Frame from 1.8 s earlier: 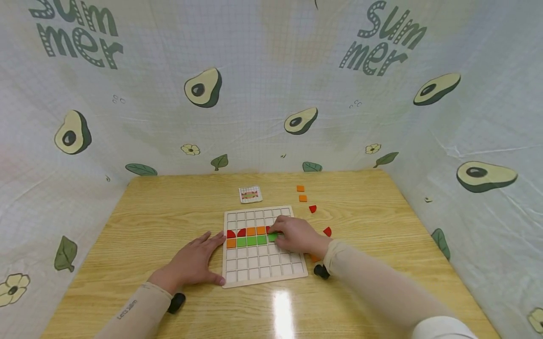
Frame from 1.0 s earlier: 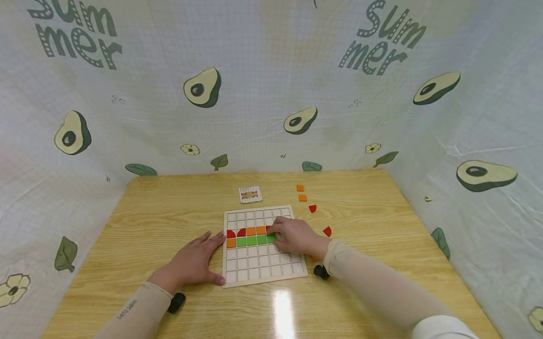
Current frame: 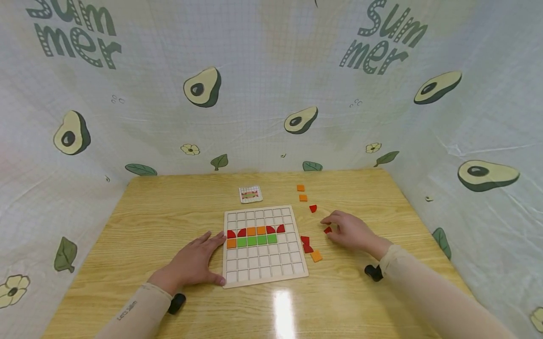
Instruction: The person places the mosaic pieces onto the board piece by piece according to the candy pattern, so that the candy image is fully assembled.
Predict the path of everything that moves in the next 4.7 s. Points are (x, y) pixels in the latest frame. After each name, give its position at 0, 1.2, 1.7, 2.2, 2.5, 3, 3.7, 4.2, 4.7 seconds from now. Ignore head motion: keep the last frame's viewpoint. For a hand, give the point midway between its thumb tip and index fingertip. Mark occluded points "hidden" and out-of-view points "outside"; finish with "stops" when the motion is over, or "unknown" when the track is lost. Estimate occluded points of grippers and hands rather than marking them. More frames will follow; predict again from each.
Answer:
orange square tile: (316, 256) (316, 256) (320, 249) (323, 238) (318, 233) (293, 232) (284, 238) stops
right hand: (327, 232) (318, 261) (323, 253) (325, 241) (319, 236) (295, 235) (284, 239) stops

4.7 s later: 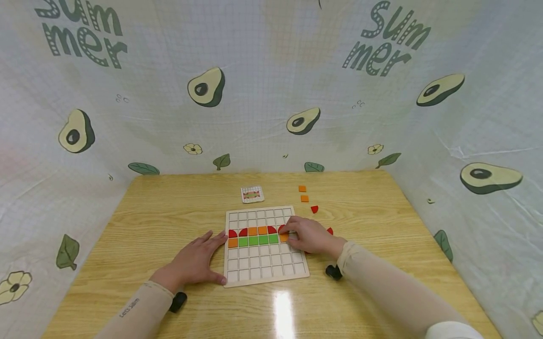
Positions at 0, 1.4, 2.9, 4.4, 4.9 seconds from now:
red quarter-circle tile: (330, 231) (330, 231) (329, 232) (321, 234) (319, 234)
right hand: (284, 240) (285, 239) (331, 234) (321, 238) (320, 238)

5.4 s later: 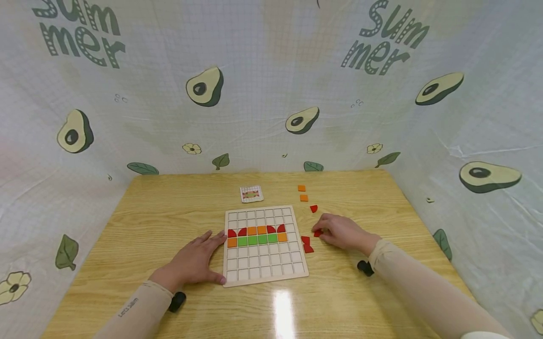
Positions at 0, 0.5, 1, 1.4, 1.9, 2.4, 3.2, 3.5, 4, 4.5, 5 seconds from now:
red quarter-circle tile: (317, 234) (317, 235) (315, 234) (315, 234) (315, 235) (315, 234) (313, 234) (309, 232) (303, 234) stops
right hand: (320, 237) (319, 238) (317, 237) (317, 238) (318, 239) (317, 238) (315, 237) (312, 236) (305, 237) stops

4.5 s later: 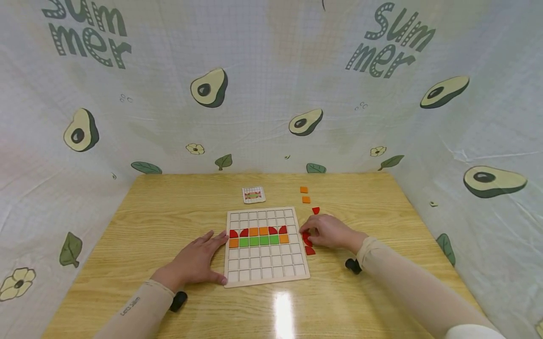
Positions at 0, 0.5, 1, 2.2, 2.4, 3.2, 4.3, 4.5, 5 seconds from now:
red quarter-circle tile: (305, 235) (304, 235) (303, 237) (249, 245) (240, 250) (233, 253) stops
right hand: (307, 238) (305, 238) (304, 240) (247, 249) (238, 253) (231, 255) (297, 237) (308, 239) (309, 242)

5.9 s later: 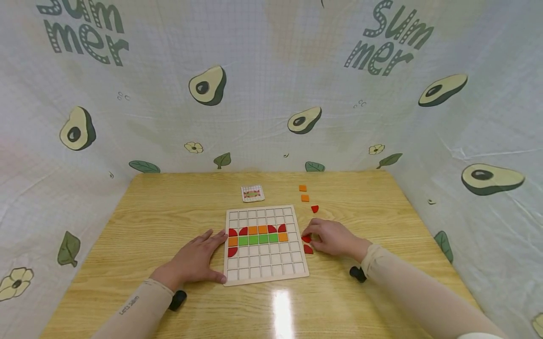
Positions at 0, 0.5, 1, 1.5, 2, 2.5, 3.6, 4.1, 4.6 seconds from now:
red quarter-circle tile: (306, 238) (308, 237) (308, 236) (308, 234) (296, 232) (262, 239) (244, 250) stops
right hand: (309, 242) (310, 240) (311, 239) (310, 238) (298, 235) (262, 244) (242, 255) (252, 251) (284, 240)

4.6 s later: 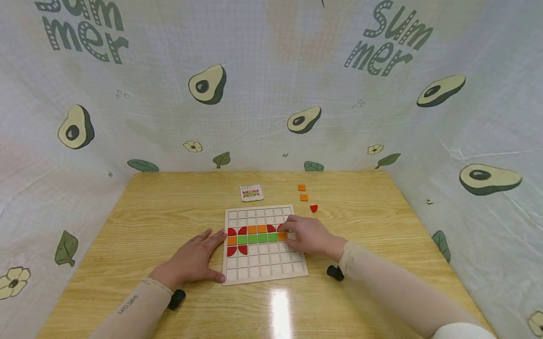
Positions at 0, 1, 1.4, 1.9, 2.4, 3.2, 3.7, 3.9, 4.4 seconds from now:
orange square tile: (304, 198) (304, 198) (303, 197) (302, 199) (301, 206) (289, 228) (266, 241) (258, 246) (253, 248)
right hand: (284, 239) (308, 205) (308, 199) (306, 202) (305, 207) (291, 230) (267, 244) (259, 249) (253, 252)

